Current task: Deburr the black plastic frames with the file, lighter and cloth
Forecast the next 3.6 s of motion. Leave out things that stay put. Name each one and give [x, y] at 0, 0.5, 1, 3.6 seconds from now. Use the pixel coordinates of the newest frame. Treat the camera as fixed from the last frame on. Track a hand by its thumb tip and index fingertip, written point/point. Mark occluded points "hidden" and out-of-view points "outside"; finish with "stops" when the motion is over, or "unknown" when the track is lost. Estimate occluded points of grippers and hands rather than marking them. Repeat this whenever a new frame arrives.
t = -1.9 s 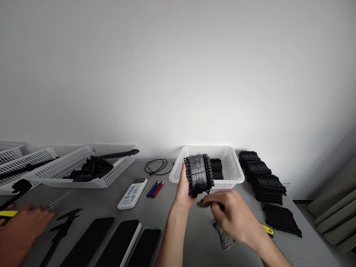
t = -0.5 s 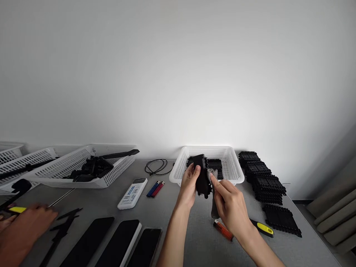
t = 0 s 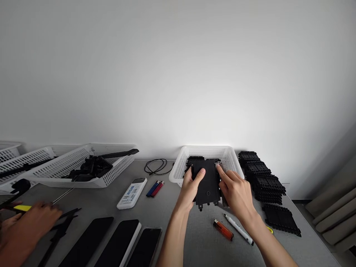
black plastic frame: [207, 182] [198, 179] [208, 186] [211, 173]
gray cloth: [222, 185] [222, 200] [219, 168] [225, 174]
left hand: [205, 168]/[205, 166] [197, 165]/[196, 164] [201, 168]/[202, 165] [208, 172]/[199, 170]
right hand: [223, 179]/[216, 166] [223, 203]/[211, 192] [222, 170]/[214, 160] [228, 169]/[224, 163]

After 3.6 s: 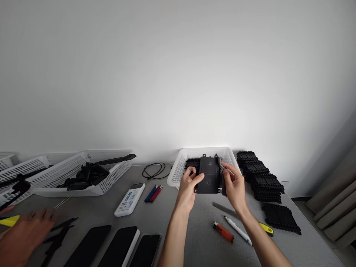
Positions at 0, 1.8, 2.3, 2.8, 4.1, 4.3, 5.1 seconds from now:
black plastic frame: [208, 175] [198, 178] [199, 178] [197, 178] [204, 177] [201, 178] [207, 167]
gray cloth: [222, 176] [240, 229] stops
white marker pen: [238, 230] [238, 230] [238, 230] hidden [219, 178] [214, 177] hidden
left hand: [205, 174]/[196, 173] [197, 169]/[193, 162] [197, 169]/[194, 162] [198, 170]/[194, 164] [199, 172]/[205, 169] unknown
right hand: [225, 170]/[221, 164] [233, 220]/[231, 227] unknown

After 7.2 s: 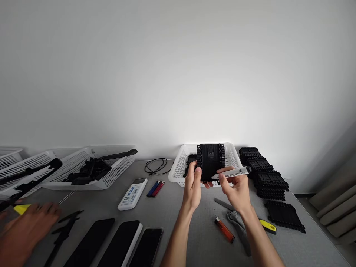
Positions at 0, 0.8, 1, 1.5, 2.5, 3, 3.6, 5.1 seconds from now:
black plastic frame: [211, 162] [213, 163] [212, 163] [214, 164] [220, 170] [215, 167] [199, 165] [214, 152]
white marker pen: [233, 173] [234, 171] [243, 180] [235, 181] [239, 174] [274, 191] [234, 228] [233, 233]
right hand: [219, 174]/[215, 178] [223, 174]/[220, 179] [226, 175]/[224, 172] [223, 175]/[220, 173] [232, 170]/[228, 158] [256, 182]/[258, 167] [236, 230]/[228, 220] [220, 150]/[221, 149]

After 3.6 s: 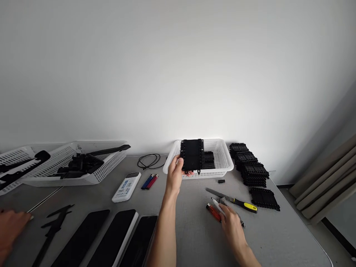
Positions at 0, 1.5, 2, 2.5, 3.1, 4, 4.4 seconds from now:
black plastic frame: [192, 155] [206, 146] [205, 152] [205, 153] [205, 153] [205, 153] hidden
black plastic frame: [264, 199] [264, 199] [264, 199] [264, 199] [264, 199] [244, 195] [217, 175]
left hand: [184, 156]/[186, 156] [198, 144]/[196, 144] [200, 151]/[198, 150] [200, 145]/[198, 143] [180, 176]/[183, 172] [178, 172]/[182, 166] [196, 192]/[200, 174]
right hand: [223, 211]/[217, 204] [211, 145]/[212, 144] [208, 145]/[210, 144] [209, 143]/[211, 141] [271, 211]/[262, 195] [246, 214]/[245, 205] [219, 194]/[210, 188]

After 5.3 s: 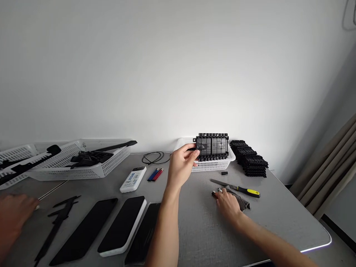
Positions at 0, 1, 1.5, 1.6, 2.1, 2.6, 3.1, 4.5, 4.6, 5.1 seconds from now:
black plastic frame: [212, 147] [215, 145] [218, 146] [217, 147] [215, 142] [223, 147] [225, 148] [219, 145] stops
orange lighter: [215, 195] [236, 144] [240, 145] [239, 145] [226, 155] [214, 159] [216, 158] [226, 152] [223, 153] [223, 157]
left hand: [201, 149]/[198, 145] [203, 147]/[201, 145] [209, 152]/[209, 147] [208, 152]/[207, 145] [207, 149]/[204, 144] [207, 154]/[211, 147] [208, 155]/[212, 148] [207, 152]/[205, 146] stops
right hand: [221, 199]/[218, 198] [227, 141]/[232, 149] [231, 141]/[236, 150] [230, 141]/[233, 149] [227, 147]/[225, 159] [216, 156]/[216, 164] [218, 155]/[217, 162] [229, 149]/[228, 155] [226, 150]/[225, 157] [222, 146]/[222, 157]

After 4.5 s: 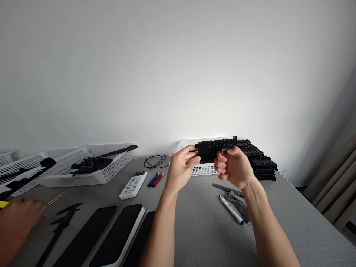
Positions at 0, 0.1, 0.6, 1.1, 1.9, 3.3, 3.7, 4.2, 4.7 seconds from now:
black plastic frame: [216, 148] [218, 149] [216, 148] [215, 146] [217, 156] [214, 152] [217, 151] [204, 142] [215, 150]
orange lighter: [224, 156] [220, 158] [219, 162] [239, 146] [237, 147] [225, 160] [219, 163] [233, 148] [240, 148]
left hand: [202, 157]/[200, 150] [204, 157]/[203, 150] [203, 157]/[203, 150] [209, 156]/[205, 146] [209, 159]/[208, 149] [206, 160]/[207, 150] [208, 162]/[210, 153] [200, 151]/[196, 145] [203, 153]/[201, 153]
right hand: [227, 153]/[227, 160] [222, 155]/[222, 163] [217, 150]/[218, 163] [227, 141]/[234, 152] [226, 143]/[229, 146] [224, 150]/[223, 157] [215, 155]/[217, 163] [221, 147]/[226, 145] [226, 146]/[238, 154]

